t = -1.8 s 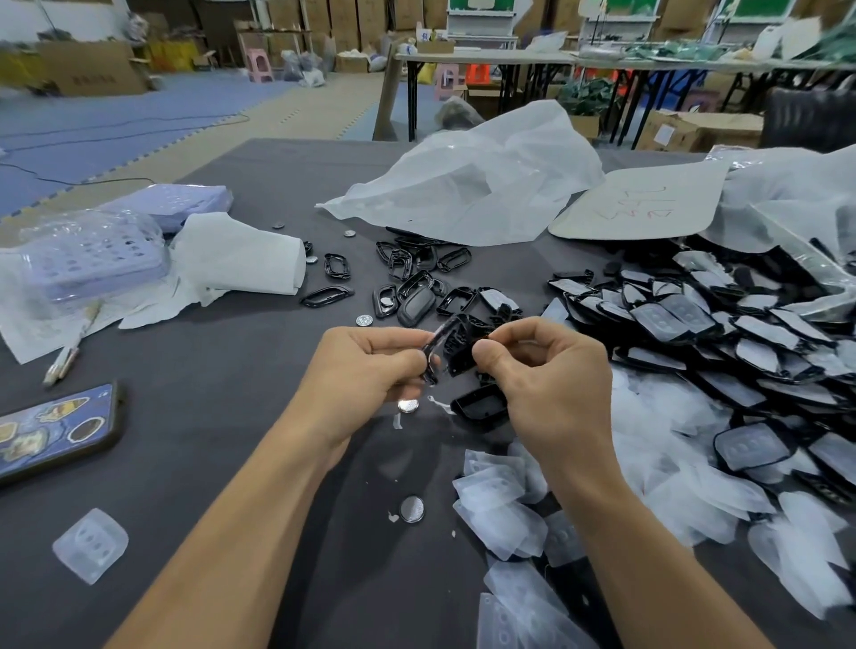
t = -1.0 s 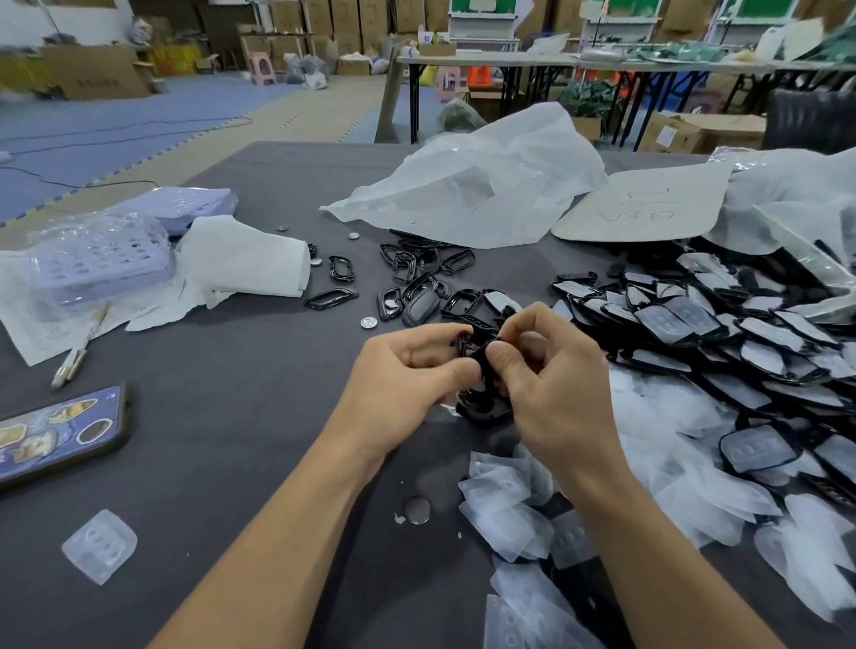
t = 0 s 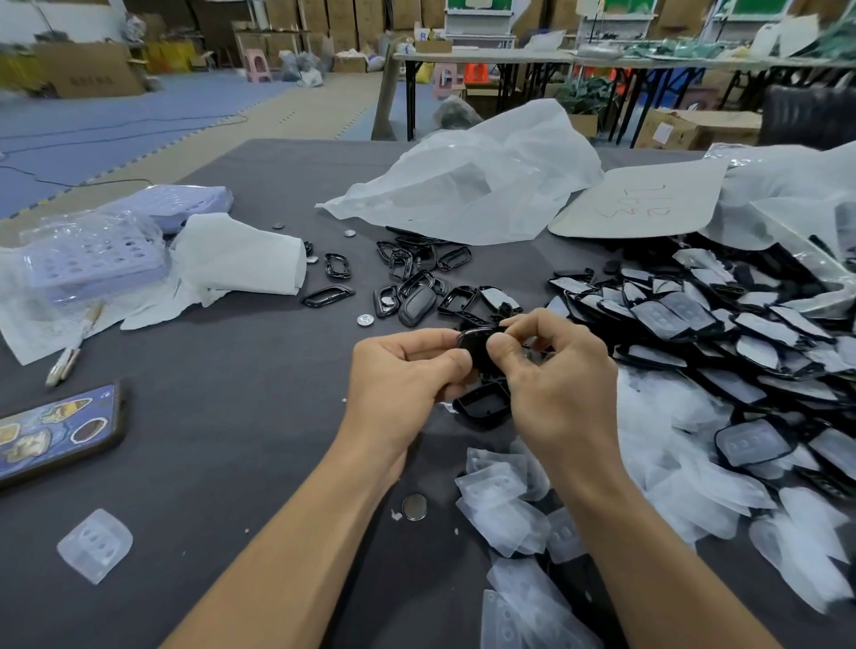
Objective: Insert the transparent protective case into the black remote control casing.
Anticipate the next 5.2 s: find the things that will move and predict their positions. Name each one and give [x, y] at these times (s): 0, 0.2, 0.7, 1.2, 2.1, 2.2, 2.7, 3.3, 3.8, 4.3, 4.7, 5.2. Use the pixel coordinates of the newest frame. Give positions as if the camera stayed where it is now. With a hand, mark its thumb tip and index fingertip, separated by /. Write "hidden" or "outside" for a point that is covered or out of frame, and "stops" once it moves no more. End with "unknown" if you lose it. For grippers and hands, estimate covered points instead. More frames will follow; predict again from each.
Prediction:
black remote casing frame: [480, 348] [477, 351] [479, 353] [482, 361] [477, 350] [477, 347] [467, 353] [476, 352] [478, 359] [437, 343] [445, 348] [457, 358]
black button insert: [480, 349] [476, 351] [476, 353] [480, 361] [475, 351] [475, 348] [467, 354] [474, 352] [477, 360] [437, 343] [445, 348] [457, 358]
transparent protective case: hidden hidden hidden hidden hidden hidden hidden hidden hidden hidden [566, 378] [555, 328]
left hand: [466, 360]/[469, 341] [467, 363]/[477, 352] [468, 359]/[476, 354] [467, 363]/[484, 341] [457, 345]/[472, 340] [452, 341]/[466, 332] [452, 350]/[473, 343] [445, 344]/[458, 327] [459, 361]/[464, 354] [419, 350]/[416, 349] [425, 357]/[432, 345] [436, 364]/[446, 351]
right hand: [491, 330]/[499, 348] [486, 339]/[496, 356] [484, 339]/[533, 335] [482, 350]/[490, 358] [487, 344]/[487, 352] [490, 339]/[488, 347] [476, 341]/[478, 363] [491, 356]/[490, 356] [492, 354]/[491, 361] [536, 378]/[543, 369] [566, 370]/[570, 366] [583, 319]/[574, 313]

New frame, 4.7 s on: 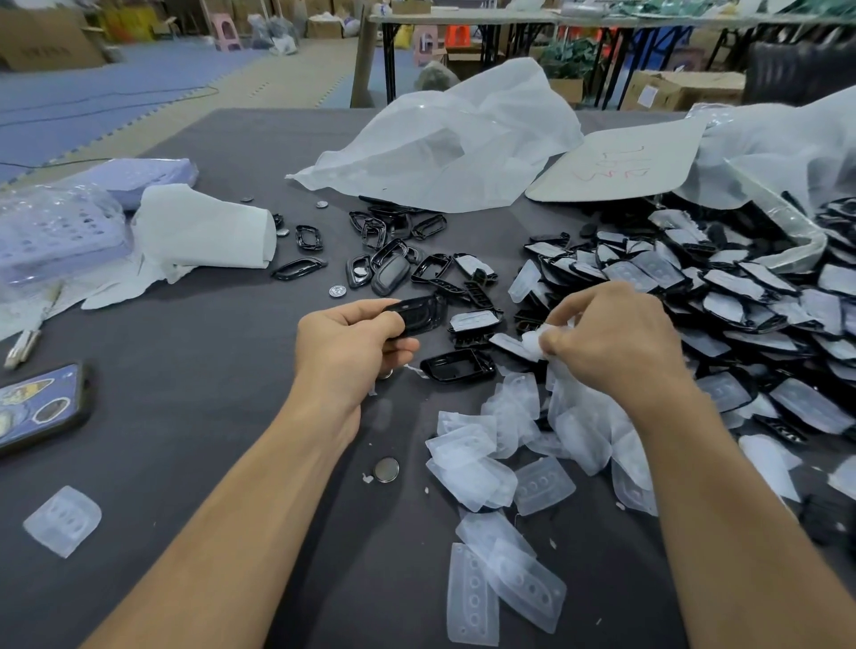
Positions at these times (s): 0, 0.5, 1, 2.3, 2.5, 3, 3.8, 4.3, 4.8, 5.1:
black remote casing frame: [416, 314] [429, 324] [427, 313] [469, 418] [448, 362] [447, 331] [457, 330] [446, 323] stops
black button insert: [416, 314] [429, 324] [427, 313] [469, 418] [448, 362] hidden hidden [445, 321] stops
transparent protective case: [538, 340] [524, 289] [487, 296] [510, 277] [504, 291] [447, 318] [459, 308] [498, 301] hidden hidden
left hand: [397, 324]/[402, 312] [408, 331]/[417, 318] [406, 322]/[417, 304] [451, 408]/[479, 386] [424, 362]/[443, 346] [416, 326]/[450, 312] [433, 333]/[444, 313] [423, 336]/[432, 314] [412, 329]/[436, 304] [411, 326]/[427, 304]
right hand: [538, 332]/[542, 328] [552, 280]/[541, 273] [501, 304]/[514, 290] [528, 267]/[533, 277] [513, 270]/[525, 279] [459, 312]/[464, 319] [469, 299]/[474, 311] [511, 298]/[518, 290] [462, 303]/[478, 343] [477, 301]/[488, 326]

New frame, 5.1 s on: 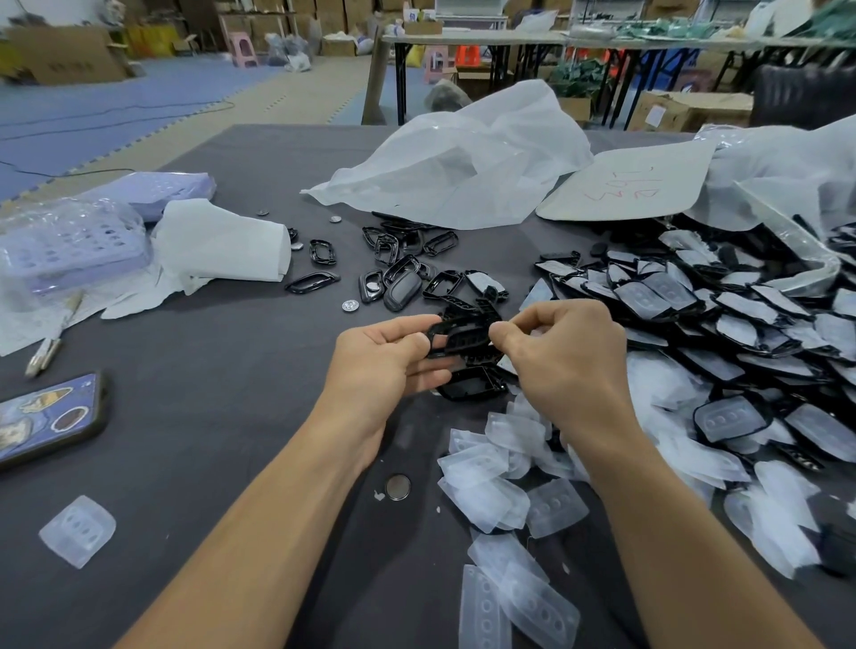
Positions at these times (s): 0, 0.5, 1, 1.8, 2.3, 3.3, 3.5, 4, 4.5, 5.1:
transparent protective case: hidden hidden hidden hidden hidden [509, 322] [502, 332] [485, 325] [460, 339] [504, 327]
left hand: [423, 342]/[439, 321] [431, 344]/[448, 329] [433, 343]/[449, 325] [449, 342]/[455, 319] [439, 339]/[456, 328] [417, 336]/[427, 321] [422, 333]/[432, 320] [423, 334]/[432, 321] [449, 343]/[464, 336] [427, 345]/[439, 334]
right hand: [489, 319]/[501, 345] [476, 320]/[499, 362] [465, 314]/[494, 347] [454, 314]/[457, 341] [471, 319]/[480, 344] [501, 313]/[503, 306] [496, 326]/[491, 326] [476, 321]/[491, 320] [458, 334]/[469, 335] [504, 309]/[495, 305]

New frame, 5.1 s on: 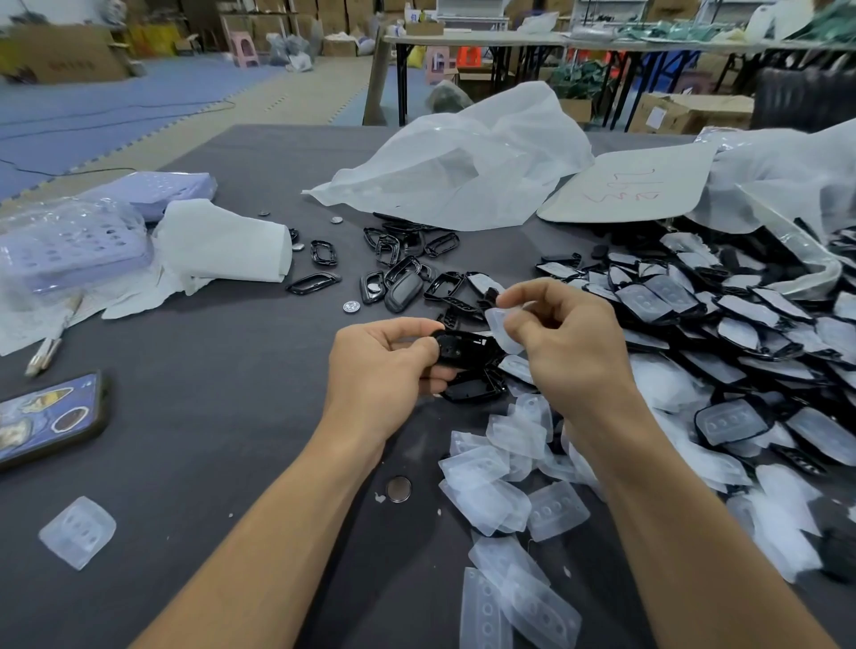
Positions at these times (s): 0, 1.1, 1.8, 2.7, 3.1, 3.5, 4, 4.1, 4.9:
black remote casing frame: [464, 349] [450, 335] [462, 337] [460, 329] [465, 333] [466, 333] [468, 333] [467, 333] [463, 345]
black button insert: [464, 349] [448, 335] hidden hidden hidden hidden hidden hidden hidden
transparent protective case: [506, 329] [487, 318] [465, 327] [457, 327] [464, 331] [462, 333] [464, 332] [463, 332] [460, 345]
left hand: [428, 346]/[440, 335] [426, 340]/[436, 328] [444, 339]/[464, 329] [444, 335]/[445, 325] [449, 333]/[446, 326] [415, 311]/[453, 330] [447, 353]/[459, 324] [446, 348]/[457, 324] [440, 345]/[444, 333]
right hand: [506, 311]/[497, 307] [492, 317]/[500, 315] [479, 315]/[479, 339] [478, 312]/[490, 312] [491, 323]/[482, 319] [482, 326]/[476, 320] [486, 331]/[478, 323] [485, 333]/[475, 323] [467, 330]/[464, 332]

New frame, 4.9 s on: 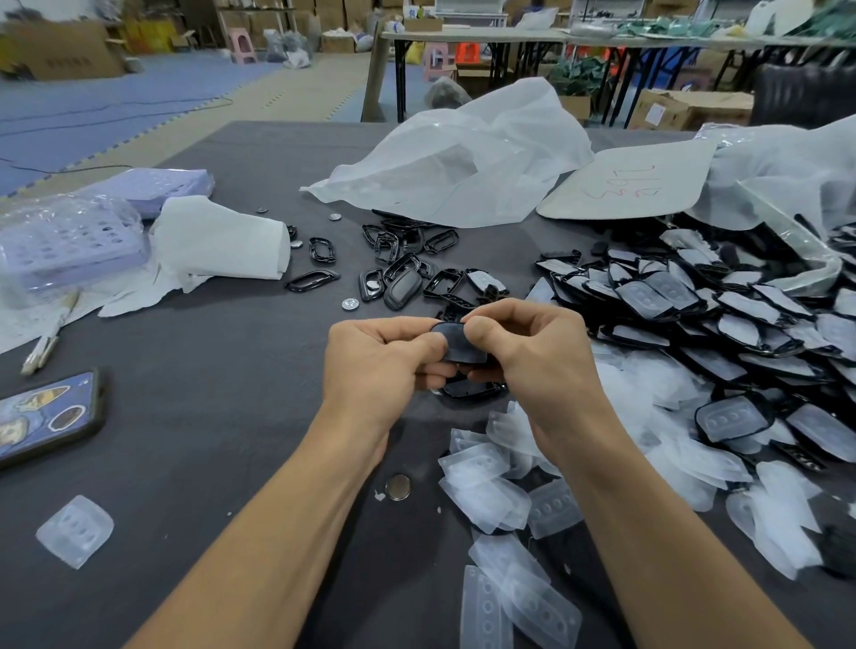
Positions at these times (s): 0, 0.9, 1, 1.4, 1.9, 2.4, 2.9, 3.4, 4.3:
black remote casing frame: [463, 343] [461, 341] [459, 343] [455, 351] [453, 346] [466, 342] [563, 313] hidden hidden
transparent protective case: [460, 343] [458, 340] [457, 342] [454, 351] [451, 346] [465, 341] [553, 312] hidden hidden
left hand: [439, 342]/[444, 330] [432, 335]/[445, 326] [441, 340]/[457, 328] [445, 337]/[460, 340] [431, 325]/[447, 326] [443, 336]/[458, 332] [431, 324]/[438, 320] [403, 300]/[394, 258] [359, 230]/[363, 219]
right hand: [467, 327]/[464, 329] [471, 346]/[456, 328] [472, 349]/[456, 331] [462, 336]/[453, 343] [464, 346]/[442, 332] [474, 357]/[462, 329] [552, 331]/[550, 291] [527, 342]/[510, 306] [503, 294]/[490, 289]

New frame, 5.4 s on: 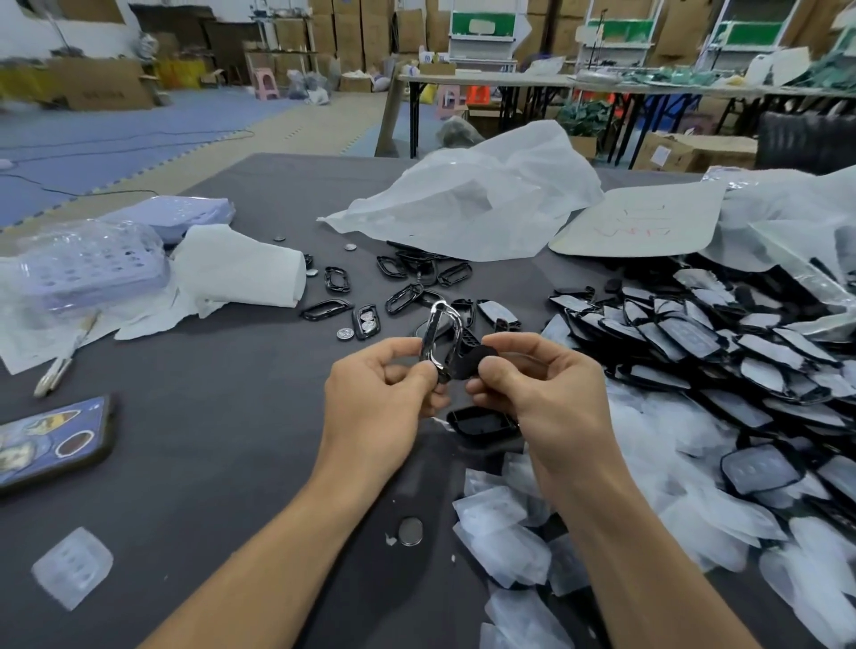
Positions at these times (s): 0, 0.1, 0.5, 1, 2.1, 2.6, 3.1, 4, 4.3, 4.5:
black remote casing frame: [440, 340] [437, 341] [464, 359] [466, 365] [462, 376] [464, 363] [463, 370] [472, 376] [437, 363] [439, 366]
black button insert: [471, 360] [465, 363] [466, 371] [468, 369] [466, 382] [467, 363] [468, 365] [471, 376] [440, 358] [444, 361]
left hand: [426, 365]/[431, 345] [426, 365]/[427, 343] [451, 370]/[471, 343] [454, 379]/[464, 363] [462, 398]/[474, 382] [447, 376]/[464, 362] [445, 380]/[466, 398] [465, 397]/[479, 387] [432, 379]/[443, 371] [435, 382]/[441, 376]
right hand: [478, 365]/[481, 349] [476, 363]/[480, 350] [469, 354]/[483, 359] [481, 342]/[489, 360] [478, 358]/[474, 396] [459, 372]/[459, 392] [463, 378]/[462, 396] [480, 367]/[477, 374] [574, 374]/[557, 376] [563, 373]/[563, 400]

